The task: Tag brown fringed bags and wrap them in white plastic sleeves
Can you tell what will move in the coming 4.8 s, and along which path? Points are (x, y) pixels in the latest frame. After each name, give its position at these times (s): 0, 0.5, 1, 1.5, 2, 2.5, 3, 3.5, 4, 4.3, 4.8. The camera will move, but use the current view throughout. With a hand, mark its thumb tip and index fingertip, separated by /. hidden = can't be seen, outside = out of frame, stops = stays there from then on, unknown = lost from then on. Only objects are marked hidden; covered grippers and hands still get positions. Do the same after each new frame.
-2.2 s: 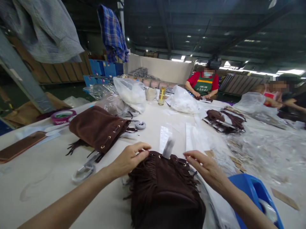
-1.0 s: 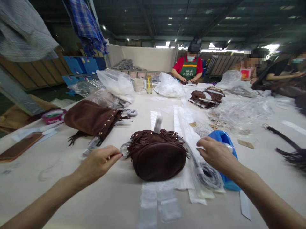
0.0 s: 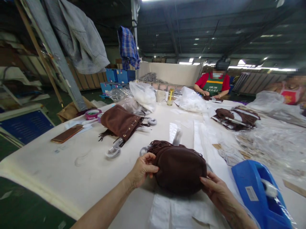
brown fringed bag: (178, 167) (174, 164) (169, 165) (172, 163) (172, 163) (172, 164) (171, 162) (174, 163) (170, 163) (169, 160) (170, 163)
left hand: (159, 169)/(156, 161) (153, 163)/(147, 161) (150, 161)/(143, 161) (150, 162)/(149, 156) (151, 161)/(145, 160) (152, 161)/(147, 157) (147, 163)/(143, 162) (163, 173)/(173, 153) (168, 182)/(174, 176) (169, 182)/(173, 176) (159, 188)/(168, 175)
right hand: (199, 177)/(199, 172) (193, 175)/(202, 180) (190, 176)/(204, 184) (187, 175)/(194, 167) (192, 175)/(195, 174) (189, 176)/(199, 179) (188, 180)/(188, 178) (187, 179)/(187, 176) (193, 185)/(191, 179) (177, 194)/(169, 175) (172, 191)/(169, 175)

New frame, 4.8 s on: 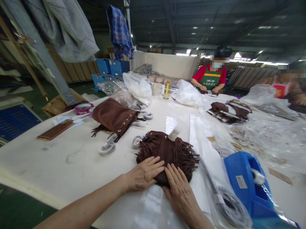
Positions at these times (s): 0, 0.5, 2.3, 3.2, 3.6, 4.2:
left hand: (156, 181)/(164, 168) (161, 173)/(165, 165) unknown
right hand: (168, 182)/(165, 168) (174, 180)/(165, 171) (171, 178)/(166, 170) (188, 173)/(188, 169) (179, 157)/(179, 153) (175, 201)/(167, 193)

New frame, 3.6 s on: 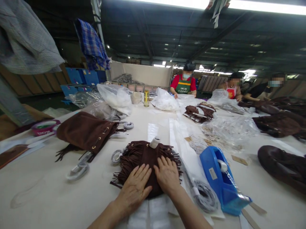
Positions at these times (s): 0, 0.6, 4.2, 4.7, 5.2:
brown fringed bag: (148, 165) (150, 167) (150, 162) (149, 160) (148, 155)
coiled plastic-wrapped strap: (205, 195) (205, 195) hidden hidden (220, 141)
left hand: (151, 188)/(153, 171) (147, 196)/(154, 180) (161, 142)/(157, 148) (163, 148)/(157, 149) (163, 146)/(157, 148)
right hand: (160, 165)/(159, 160) (159, 215)/(150, 208) unknown

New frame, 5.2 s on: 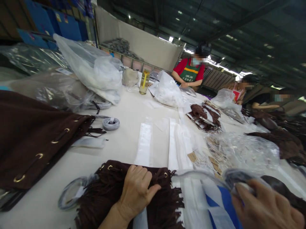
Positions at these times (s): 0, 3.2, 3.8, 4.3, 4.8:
brown fringed bag: (131, 200) hidden hidden (130, 188) (124, 194)
coiled plastic-wrapped strap: (244, 181) hidden (166, 187) hidden hidden
small translucent plastic sheet: (154, 150) (154, 150) (154, 150) (151, 157) (152, 157)
right hand: (231, 180)/(233, 176) (118, 217)/(124, 219) (147, 172)/(146, 175) (157, 149)/(156, 152) (158, 148)/(159, 150)

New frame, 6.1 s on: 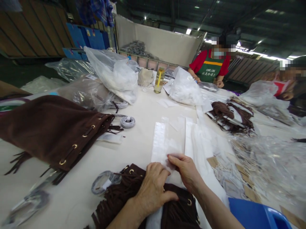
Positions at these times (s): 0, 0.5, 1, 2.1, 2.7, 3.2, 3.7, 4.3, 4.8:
brown fringed bag: (146, 202) (145, 221) outside outside outside outside outside outside outside
small translucent plastic sheet: (173, 159) (176, 160) (168, 181) outside outside outside outside outside outside
left hand: (177, 200)/(171, 177) (165, 218)/(170, 189) (160, 215)/(163, 212) outside outside outside outside outside outside
right hand: (168, 157)/(168, 157) (173, 144)/(175, 149) outside outside outside outside outside outside outside

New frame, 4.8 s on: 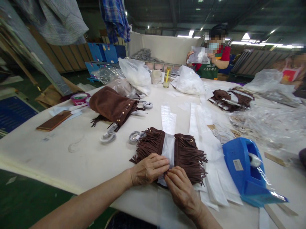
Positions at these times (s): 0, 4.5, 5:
brown fringed bag: (170, 155) (179, 162) (172, 159)
small translucent plastic sheet: (168, 151) (179, 159) (171, 156)
left hand: (163, 173)/(171, 168) (172, 190)/(183, 190) (163, 182)/(170, 179)

